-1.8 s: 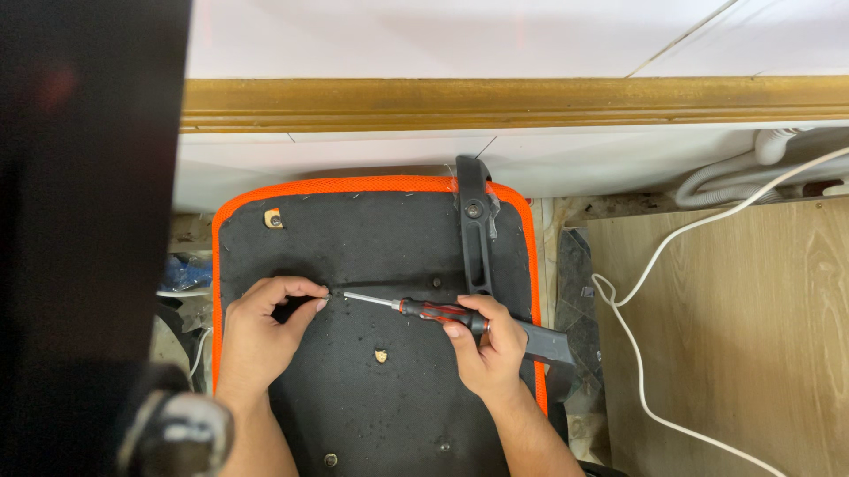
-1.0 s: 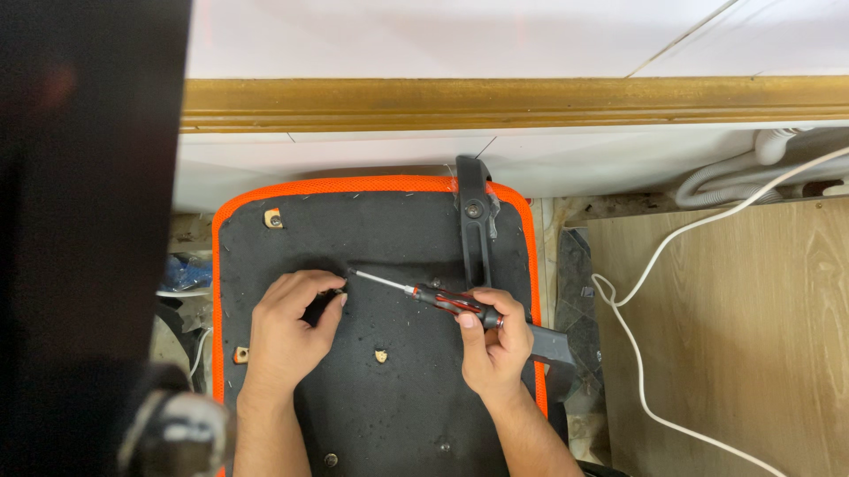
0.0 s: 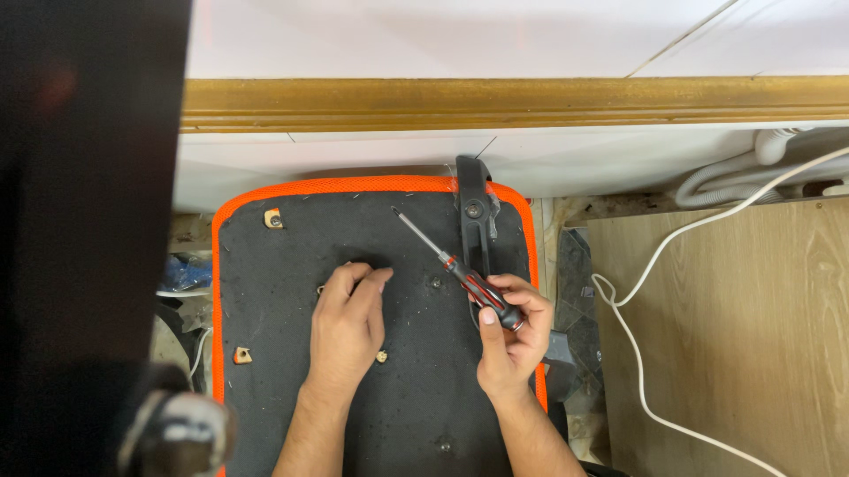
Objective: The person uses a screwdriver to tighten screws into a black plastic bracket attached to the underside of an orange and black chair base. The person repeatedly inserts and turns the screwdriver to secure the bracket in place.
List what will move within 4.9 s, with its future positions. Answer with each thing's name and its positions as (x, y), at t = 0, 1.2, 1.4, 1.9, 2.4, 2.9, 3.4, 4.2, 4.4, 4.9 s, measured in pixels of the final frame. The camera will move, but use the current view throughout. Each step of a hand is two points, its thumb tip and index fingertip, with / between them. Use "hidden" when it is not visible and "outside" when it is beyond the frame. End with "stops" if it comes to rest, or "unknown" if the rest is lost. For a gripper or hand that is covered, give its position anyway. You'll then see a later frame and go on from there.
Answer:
red and black screwdriver: (459, 269) (459, 272) (455, 276) (444, 286) (431, 290) (410, 304) stops
left hand: (380, 284)/(387, 272) (395, 282)/(397, 273) (388, 280)/(384, 271) (385, 281)/(382, 274) (381, 286)/(368, 269) (383, 283)/(368, 293) (385, 284)/(374, 288) (390, 286)/(384, 286) stops
right hand: (485, 311)/(507, 297) (490, 311)/(511, 296) (491, 311)/(509, 295) (478, 319)/(495, 312) (470, 320)/(480, 314) (415, 325)/(422, 298) (413, 324)/(413, 303) stops

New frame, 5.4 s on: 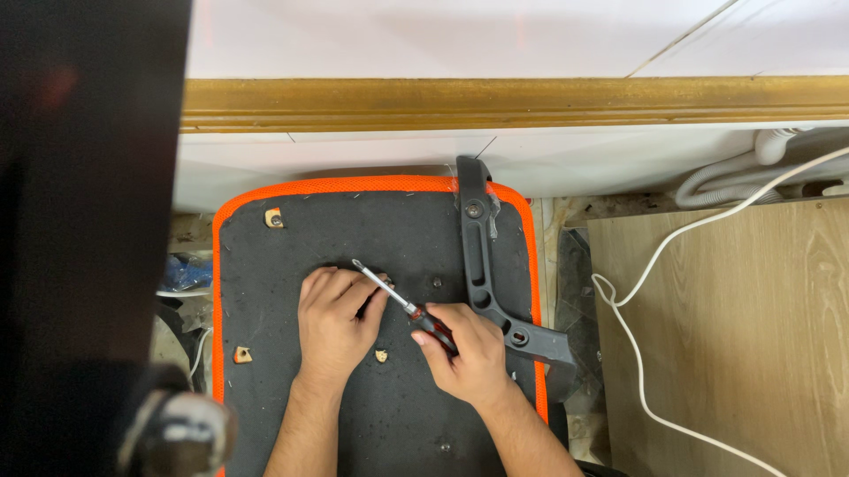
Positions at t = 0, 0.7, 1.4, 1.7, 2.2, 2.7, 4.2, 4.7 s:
red and black screwdriver: (417, 314) (409, 304) (409, 307) (408, 307) (405, 308) (405, 309) (441, 303) (443, 305)
small metal screw: (387, 280) (387, 279) (388, 279) (389, 281) (385, 280) (384, 281) (334, 269) (320, 280)
left hand: (389, 285)/(384, 280) (390, 283)/(383, 281) (391, 283)/(382, 282) (390, 284)/(383, 281) (386, 283)/(381, 282) (384, 284)/(379, 282) (335, 276)/(332, 255) (320, 280)/(310, 270)
right hand: (417, 330)/(433, 307) (412, 320)/(413, 299) (413, 325)/(412, 305) (411, 327)/(410, 302) (407, 328)/(407, 302) (407, 328)/(405, 302) (439, 320)/(472, 290) (444, 328)/(467, 315)

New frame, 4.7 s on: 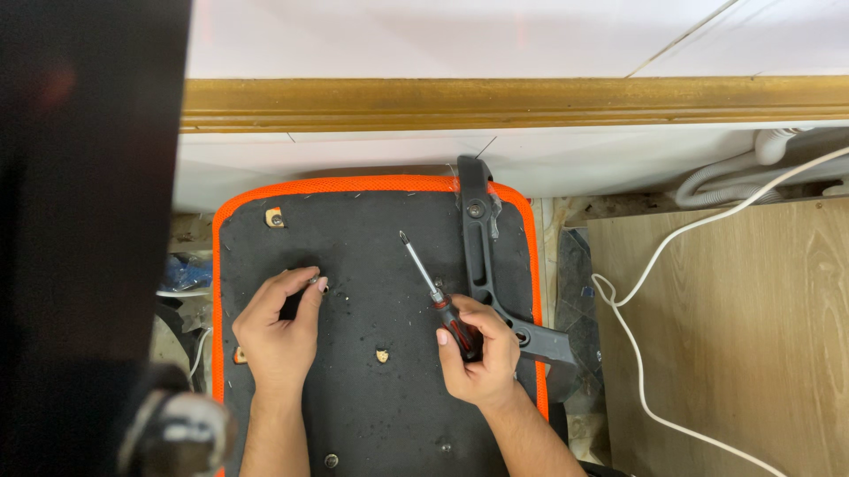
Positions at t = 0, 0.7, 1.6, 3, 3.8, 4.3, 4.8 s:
red and black screwdriver: (443, 305) (412, 324) (411, 330) (409, 334) (410, 331) (407, 325) (410, 314)
small metal screw: (320, 280) (332, 290) (334, 297) (335, 299) (334, 294) stops
left hand: (321, 280)/(310, 270) (329, 298)/(325, 287) (327, 301)/(333, 286) (328, 310)/(330, 292) (327, 305)/(330, 288) (328, 302)/(330, 284) (328, 298)/(331, 282)
right hand: (444, 328)/(467, 315) (423, 341)/(438, 335) (424, 343)/(438, 347) (421, 345)/(431, 341) (421, 343)/(433, 341) (426, 346)/(442, 333) (441, 338)/(452, 316)

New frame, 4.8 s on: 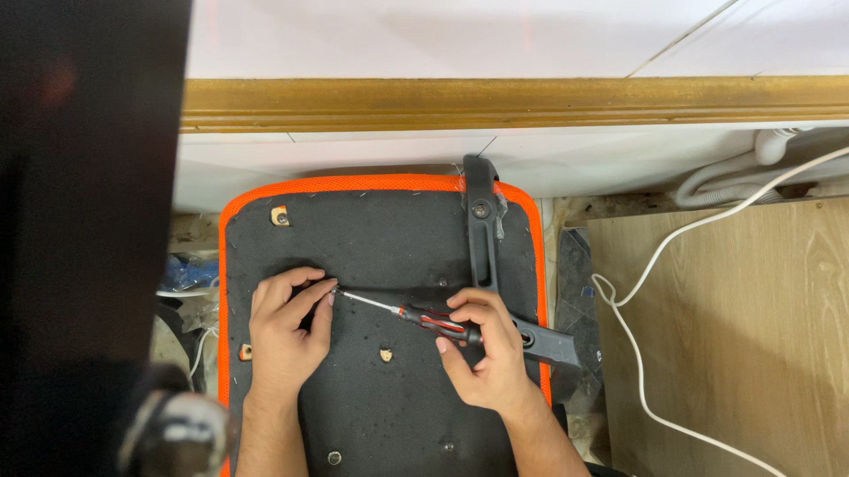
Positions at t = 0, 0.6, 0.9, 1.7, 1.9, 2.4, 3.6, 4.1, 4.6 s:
red and black screwdriver: (411, 314) (407, 294) (404, 292) (406, 289) (407, 286) (407, 289) stops
right hand: (442, 338)/(454, 316) (437, 302)/(455, 274) (430, 299)/(451, 277) (438, 302)/(458, 267) (434, 292)/(458, 260) (436, 298)/(456, 264) (436, 307)/(453, 271) (435, 309)/(452, 273) (432, 314)/(454, 279)

